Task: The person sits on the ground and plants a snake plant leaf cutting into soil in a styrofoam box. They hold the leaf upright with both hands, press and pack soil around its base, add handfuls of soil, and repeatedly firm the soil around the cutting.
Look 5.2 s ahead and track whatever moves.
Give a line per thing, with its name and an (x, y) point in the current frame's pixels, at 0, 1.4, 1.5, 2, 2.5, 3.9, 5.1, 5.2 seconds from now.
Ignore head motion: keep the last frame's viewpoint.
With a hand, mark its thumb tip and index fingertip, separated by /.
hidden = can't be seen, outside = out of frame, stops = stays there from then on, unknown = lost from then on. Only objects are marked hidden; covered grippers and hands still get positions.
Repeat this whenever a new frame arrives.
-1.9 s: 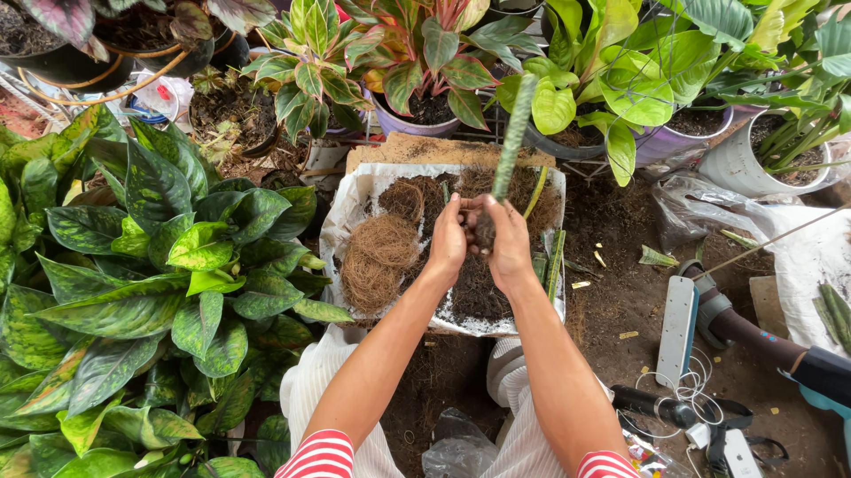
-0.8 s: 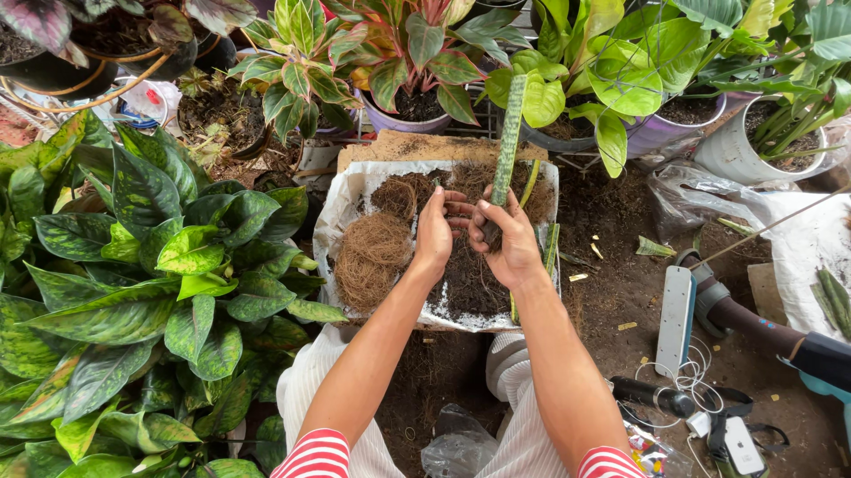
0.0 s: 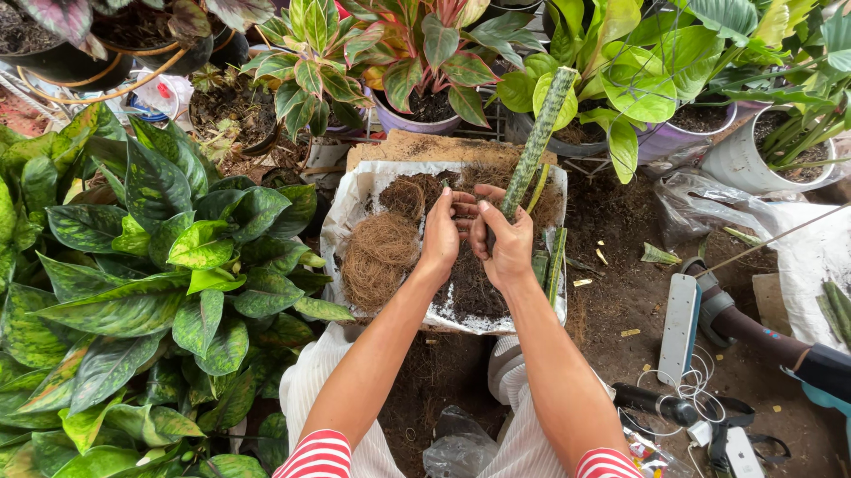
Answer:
snake plant leaf cutting with soil ball: (535, 146) (513, 154) (517, 153) (513, 158) (515, 155) (523, 157) (495, 144) (477, 140)
left hand: (444, 189)/(472, 203) (465, 195)/(490, 212) (467, 195)/(486, 223) (467, 196)/(477, 225) (467, 199)/(477, 227) (467, 194)/(482, 203) (460, 184)/(480, 214) (441, 177)/(468, 212)
right hand: (483, 204)/(480, 189) (478, 203)/(468, 186) (483, 201)/(467, 184) (475, 207)/(457, 200) (474, 207)/(458, 201) (476, 204)/(466, 191) (499, 205)/(480, 183) (498, 210)/(495, 194)

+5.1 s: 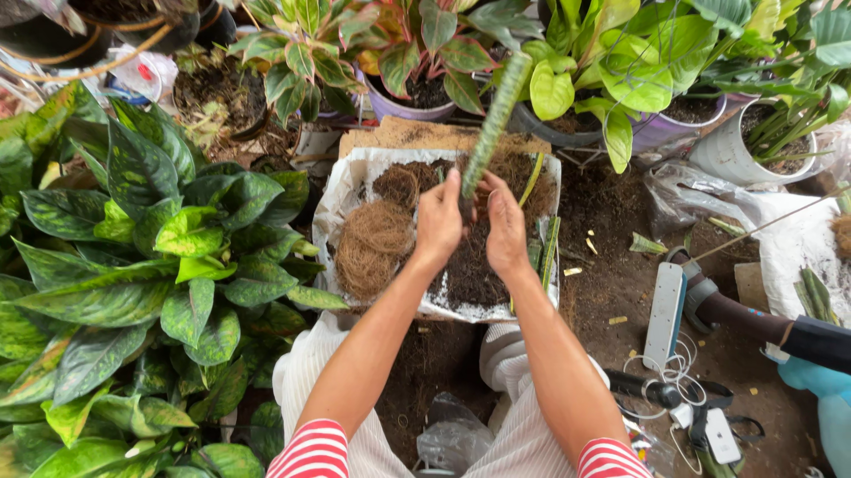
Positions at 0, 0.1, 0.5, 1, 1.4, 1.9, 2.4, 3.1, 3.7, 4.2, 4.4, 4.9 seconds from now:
snake plant leaf cutting with soil ball: (489, 133) (472, 129) (428, 136) (430, 114) (445, 139) (426, 143) (444, 192) (438, 218) (421, 231) (415, 230) (391, 227) (418, 223)
left hand: (454, 173)/(474, 204) (435, 165)/(461, 201) (405, 159)/(437, 190) (414, 161)/(444, 184) (426, 184)/(452, 210) (449, 212)/(446, 224) (475, 264)/(463, 279) (464, 284)/(455, 300) (451, 292)/(440, 308) (442, 296)/(433, 313) (425, 288)/(416, 309) (449, 278)/(440, 297)
right hand: (493, 194)/(474, 172) (492, 199)/(489, 183) (474, 253)/(486, 241) (459, 270)/(457, 237) (458, 231)/(468, 210) (485, 199)/(508, 172) (468, 225)/(483, 194) (472, 257)/(483, 232) (453, 257)/(461, 231) (443, 258)/(453, 232) (437, 261)/(447, 237) (478, 261)/(489, 241)

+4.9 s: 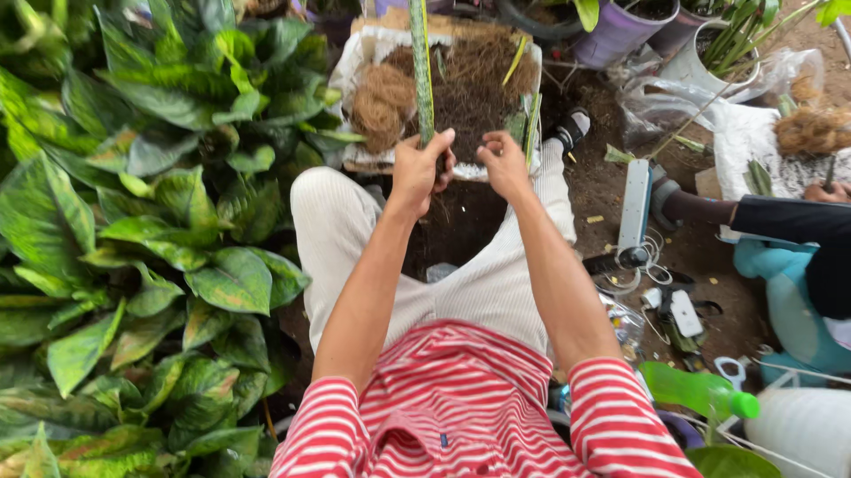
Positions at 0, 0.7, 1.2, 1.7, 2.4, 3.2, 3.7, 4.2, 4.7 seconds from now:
snake plant leaf cutting with soil ball: (423, 80) (398, 73) (400, 52) outside (407, 19) (412, 33) (396, 16) (439, 34) (457, 51)
left hand: (449, 133)/(442, 154) (432, 121)/(428, 142) (441, 106)/(426, 121) outside/(450, 26) (439, 74)/(429, 90) (437, 85)/(432, 103) (450, 47)/(438, 46) (443, 72)/(459, 72) (452, 75)/(474, 84)
right hand: (472, 140)/(481, 126) (478, 130)/(487, 114) (483, 100)/(495, 78) (525, 33)/(539, 10) (460, 162)/(455, 138) (465, 137)/(463, 135) (498, 67)/(504, 60) (488, 77)/(485, 69) (481, 100)/(474, 81)

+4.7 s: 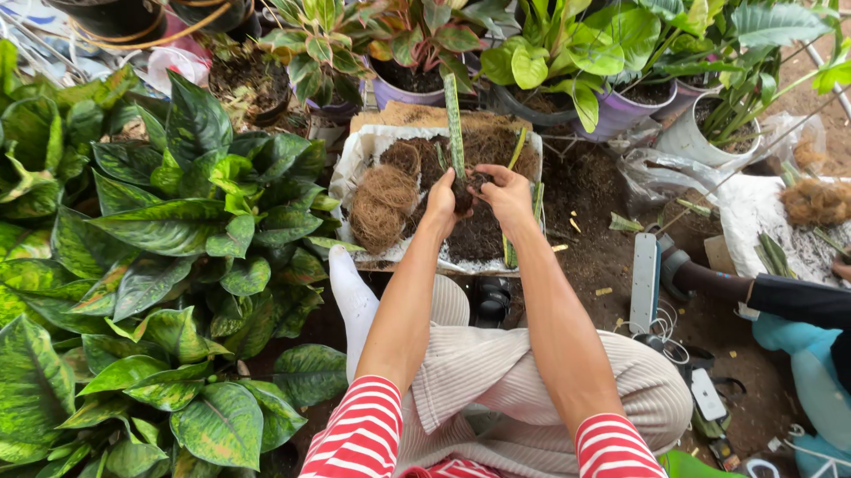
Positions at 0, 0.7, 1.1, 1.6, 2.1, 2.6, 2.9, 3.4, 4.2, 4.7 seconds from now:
snake plant leaf cutting with soil ball: (456, 137) (463, 133) (473, 139) (478, 136) (468, 136) (467, 135) (464, 136) (425, 143) (436, 140) (447, 145)
left hand: (452, 159)/(474, 167) (453, 163)/(470, 177) (454, 164)/(472, 187) (456, 160)/(476, 179) (450, 162)/(469, 181) (451, 159)/(471, 180) (447, 161)/(467, 182) (414, 175)/(437, 187) (424, 175)/(446, 191) (432, 176)/(451, 193)
right hand: (481, 184)/(474, 165) (481, 183)/(471, 173) (473, 185)/(468, 177) (465, 186)/(468, 178) (461, 190)/(464, 178) (462, 181)/(465, 176) (464, 184)/(463, 175) (425, 193)/(430, 187) (440, 190)/(439, 186) (447, 196)/(450, 192)

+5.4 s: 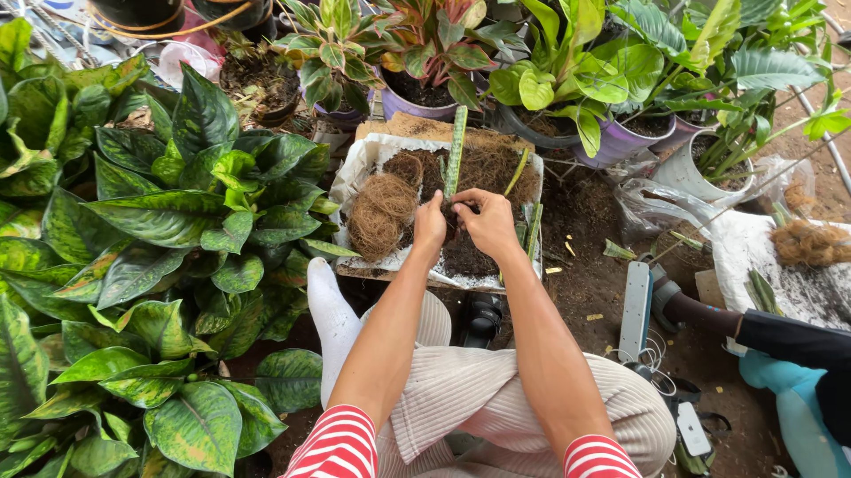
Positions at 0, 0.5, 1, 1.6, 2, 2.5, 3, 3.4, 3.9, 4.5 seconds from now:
snake plant leaf cutting with soil ball: (455, 157) (456, 148) (463, 150) (471, 152) (469, 147) (466, 162) (468, 148) (471, 147) (468, 144) (475, 135)
left hand: (438, 186)/(456, 202) (438, 180)/(459, 197) (441, 180)/(459, 200) (448, 182)/(468, 204) (444, 175)/(464, 198) (448, 179)/(462, 207) (446, 177)/(461, 203) (451, 173)/(460, 198) (446, 172)/(463, 198) (442, 164)/(459, 201)
right hand: (457, 207)/(453, 200) (460, 202)/(459, 199) (466, 205)/(459, 187) (460, 208)/(457, 199) (454, 206)/(455, 195) (459, 206)/(462, 200) (455, 208)/(456, 203) (458, 203)/(462, 200) (454, 192)/(474, 180) (456, 188)/(446, 188)

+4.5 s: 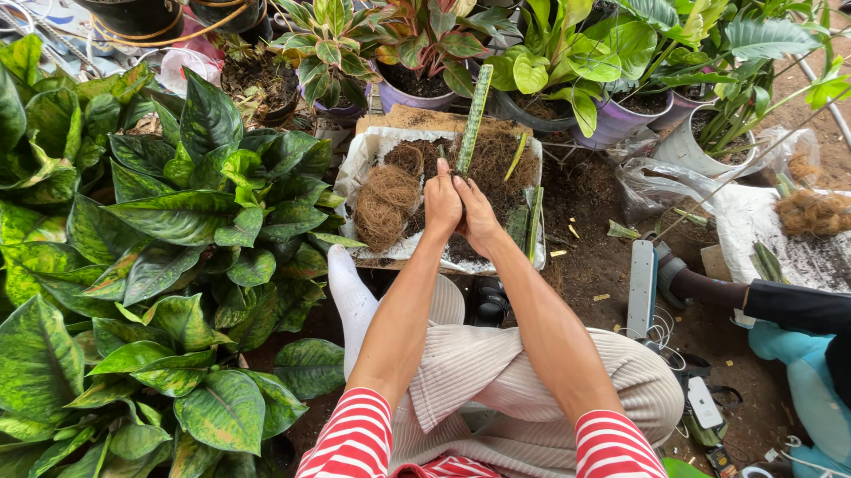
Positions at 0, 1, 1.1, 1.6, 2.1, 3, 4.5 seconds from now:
snake plant leaf cutting with soil ball: (473, 123) (482, 121) (484, 121) (495, 127) (473, 119) (465, 118) (461, 126)
left hand: (442, 154)/(461, 190) (437, 154)/(462, 190) (439, 152)/(459, 192) (444, 160)/(466, 188) (442, 157)/(467, 180) (445, 152)/(461, 178) (443, 157)/(460, 173)

